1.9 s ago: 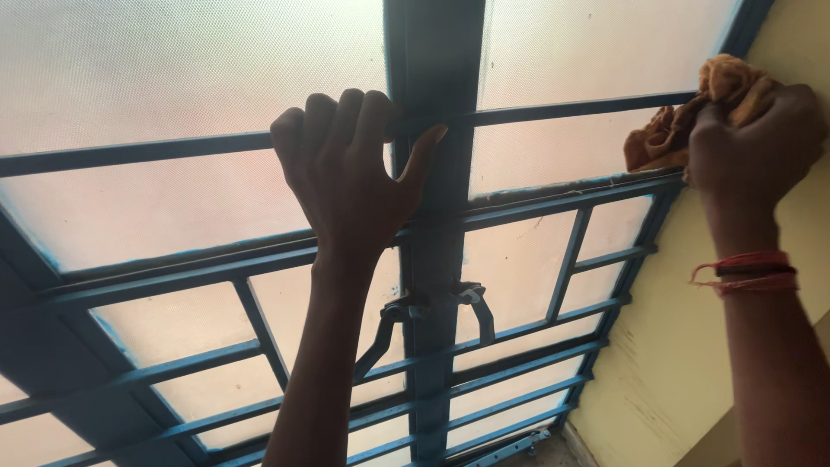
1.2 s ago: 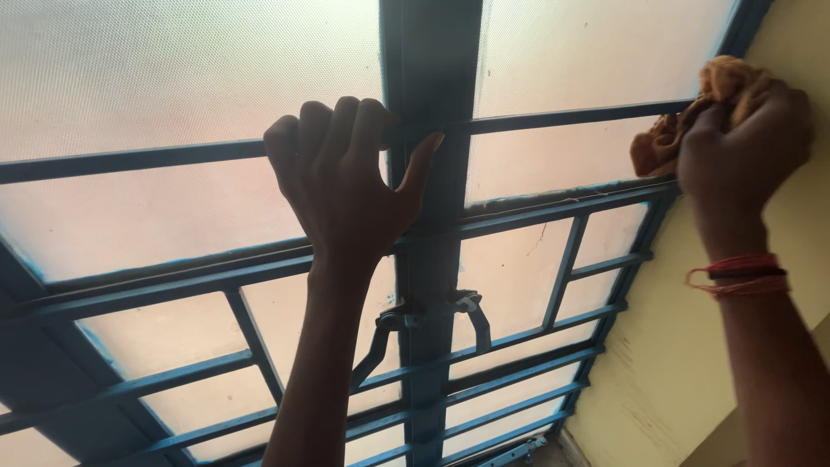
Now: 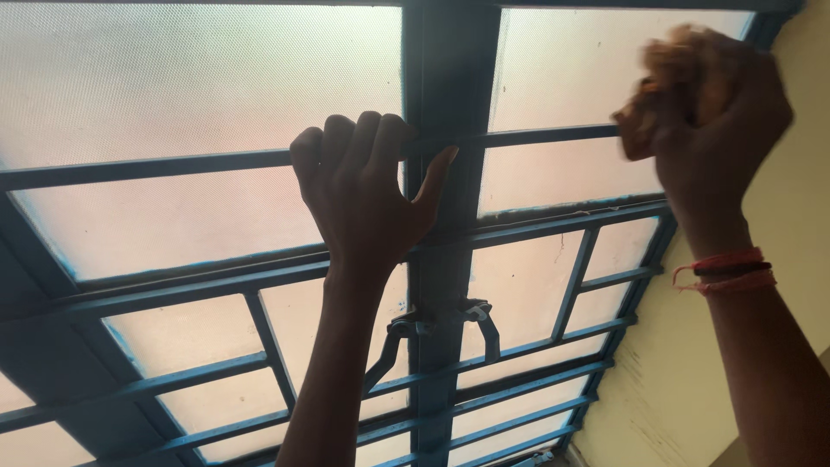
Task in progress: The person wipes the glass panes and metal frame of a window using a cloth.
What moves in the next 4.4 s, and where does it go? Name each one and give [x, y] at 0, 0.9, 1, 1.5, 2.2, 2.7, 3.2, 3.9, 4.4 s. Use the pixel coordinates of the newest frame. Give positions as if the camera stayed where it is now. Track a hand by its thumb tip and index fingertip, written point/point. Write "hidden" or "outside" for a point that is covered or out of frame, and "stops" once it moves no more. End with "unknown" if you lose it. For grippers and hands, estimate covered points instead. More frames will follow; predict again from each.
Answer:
orange-brown cloth: [681, 86] [673, 94] [729, 85] [579, 77] [690, 68] [556, 105] [730, 88] [525, 98] [727, 80]
left hand: [452, 142]/[400, 149] [450, 148]/[402, 149] [449, 146]/[401, 146] [448, 145]/[402, 148] [445, 142]/[401, 142] [446, 141]/[405, 143] [445, 141]/[403, 146] [435, 145]/[406, 147] [437, 141]/[409, 146]
right hand: [682, 84]/[699, 58] [661, 102]/[668, 95] [707, 87]/[733, 68] [575, 76]/[591, 50] [699, 66]/[712, 43] [555, 132]/[544, 118] [730, 106]/[752, 81] [502, 100]/[536, 67] [718, 93]/[748, 81]

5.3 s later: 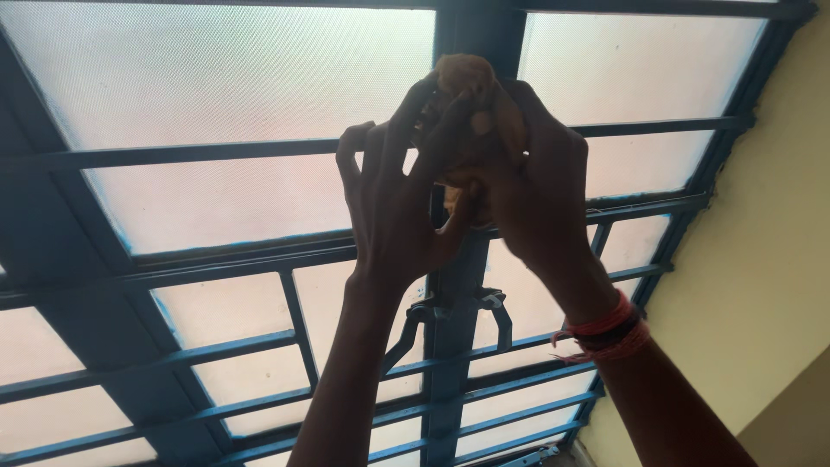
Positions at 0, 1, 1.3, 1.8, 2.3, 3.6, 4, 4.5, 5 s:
orange-brown cloth: [475, 110] [533, 79] [477, 121] [550, 119] [540, 39] [346, 59] [453, 97] [353, 99] [262, 90]
left hand: [482, 181]/[455, 105] [541, 85]/[526, 37] [505, 122]/[452, 80] [566, 134]/[508, 62] [553, 49]/[525, 46] [348, 69]/[333, 41] [453, 116]/[437, 83] [370, 105]/[342, 87] [268, 109]/[236, 78]
right hand: [471, 119]/[475, 89] [555, 157]/[560, 142] [561, 152]/[569, 139] [554, 156]/[579, 137] [565, 160]/[572, 136] [569, 158]/[576, 137] stops

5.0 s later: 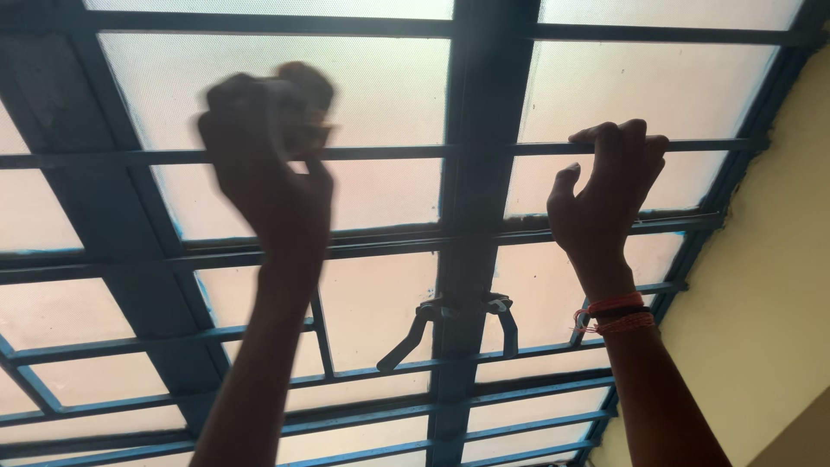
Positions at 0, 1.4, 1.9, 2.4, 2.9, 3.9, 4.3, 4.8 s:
orange-brown cloth: [298, 106] [476, 101] [465, 135] [381, 109] [474, 112] [139, 105] [161, 91] [433, 103]
left hand: [302, 122]/[278, 97] [478, 122]/[474, 86] [459, 151]/[458, 141] [389, 111]/[372, 111] [474, 122]/[477, 89] [145, 121]/[117, 84] [165, 108]/[123, 80] [433, 120]/[439, 90]

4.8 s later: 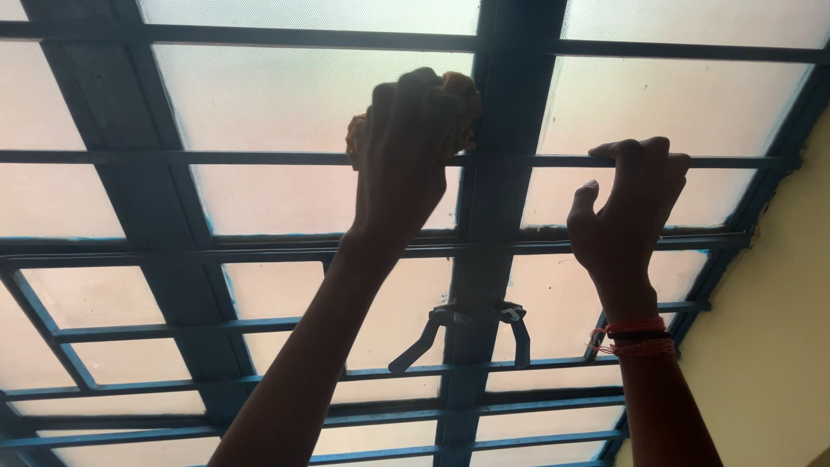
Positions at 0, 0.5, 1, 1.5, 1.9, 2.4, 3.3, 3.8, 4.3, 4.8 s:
orange-brown cloth: [447, 110] [254, 88] [186, 95] [278, 125] [107, 144] [157, 114] [109, 101] [109, 96] [168, 120] [100, 101]
left hand: [447, 126]/[452, 98] [260, 96]/[235, 75] [196, 110]/[169, 88] [288, 138]/[270, 126] [123, 143]/[96, 128] [180, 127]/[171, 115] [123, 106]/[119, 90] [108, 107]/[101, 85] [190, 134]/[186, 129] [88, 101]/[74, 80]
right hand: [593, 188]/[605, 164] [594, 190]/[600, 166] [491, 152]/[480, 149] [375, 163]/[370, 158] [375, 163]/[377, 161] [380, 165]/[387, 164] [388, 167]/[393, 164] [381, 167]/[388, 164] [390, 166]/[397, 164] [390, 169]/[396, 165]

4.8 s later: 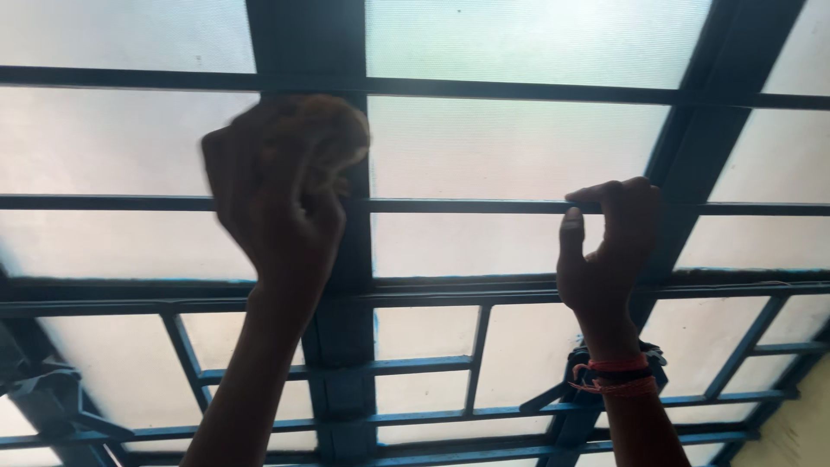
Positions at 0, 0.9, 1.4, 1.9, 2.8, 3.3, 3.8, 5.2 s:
orange-brown cloth: [324, 143] [141, 135] [356, 169] [160, 135] [287, 157] [211, 152] [322, 162] [316, 144]
left hand: [308, 142]/[311, 124] [121, 146]/[114, 117] [369, 175]/[365, 179] [175, 134]/[138, 118] [293, 190]/[285, 167] [208, 167]/[195, 153] [337, 193]/[321, 156] [330, 187]/[302, 151]
right hand: [573, 208]/[574, 203] [576, 208]/[575, 212] [576, 208]/[574, 213] [578, 209]/[575, 214] [406, 211]/[413, 202] [413, 212]/[416, 200] [420, 223]/[425, 199] [429, 228]/[432, 199]

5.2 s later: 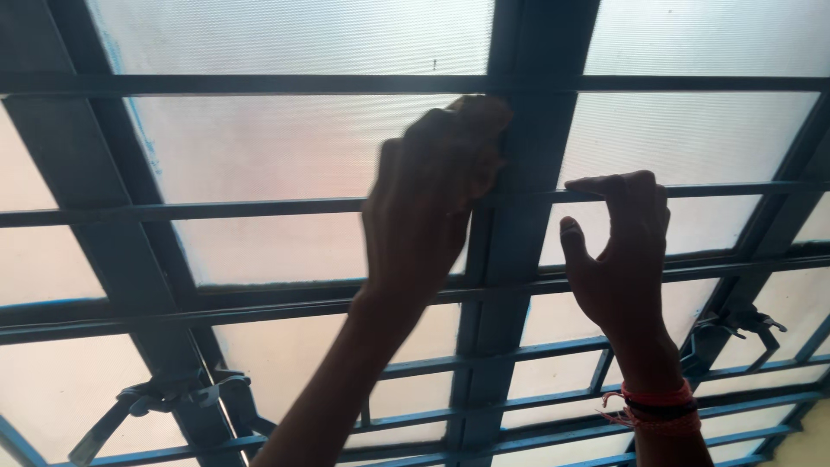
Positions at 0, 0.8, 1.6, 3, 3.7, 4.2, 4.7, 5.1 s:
orange-brown cloth: [477, 136] [176, 128] [461, 157] [341, 152] [300, 155] [343, 156] [251, 162] [411, 140]
left hand: [482, 180]/[468, 143] [198, 147]/[163, 122] [465, 172]/[465, 175] [340, 173]/[330, 162] [295, 174]/[287, 160] [342, 176]/[327, 150] [253, 184]/[244, 159] [416, 168]/[421, 143]
right hand: [568, 220]/[576, 189] [583, 207]/[593, 176] [602, 203]/[616, 187] [598, 211]/[610, 192] [607, 218]/[622, 195] [587, 220]/[599, 182] [595, 209]/[609, 184] [417, 236]/[445, 155]

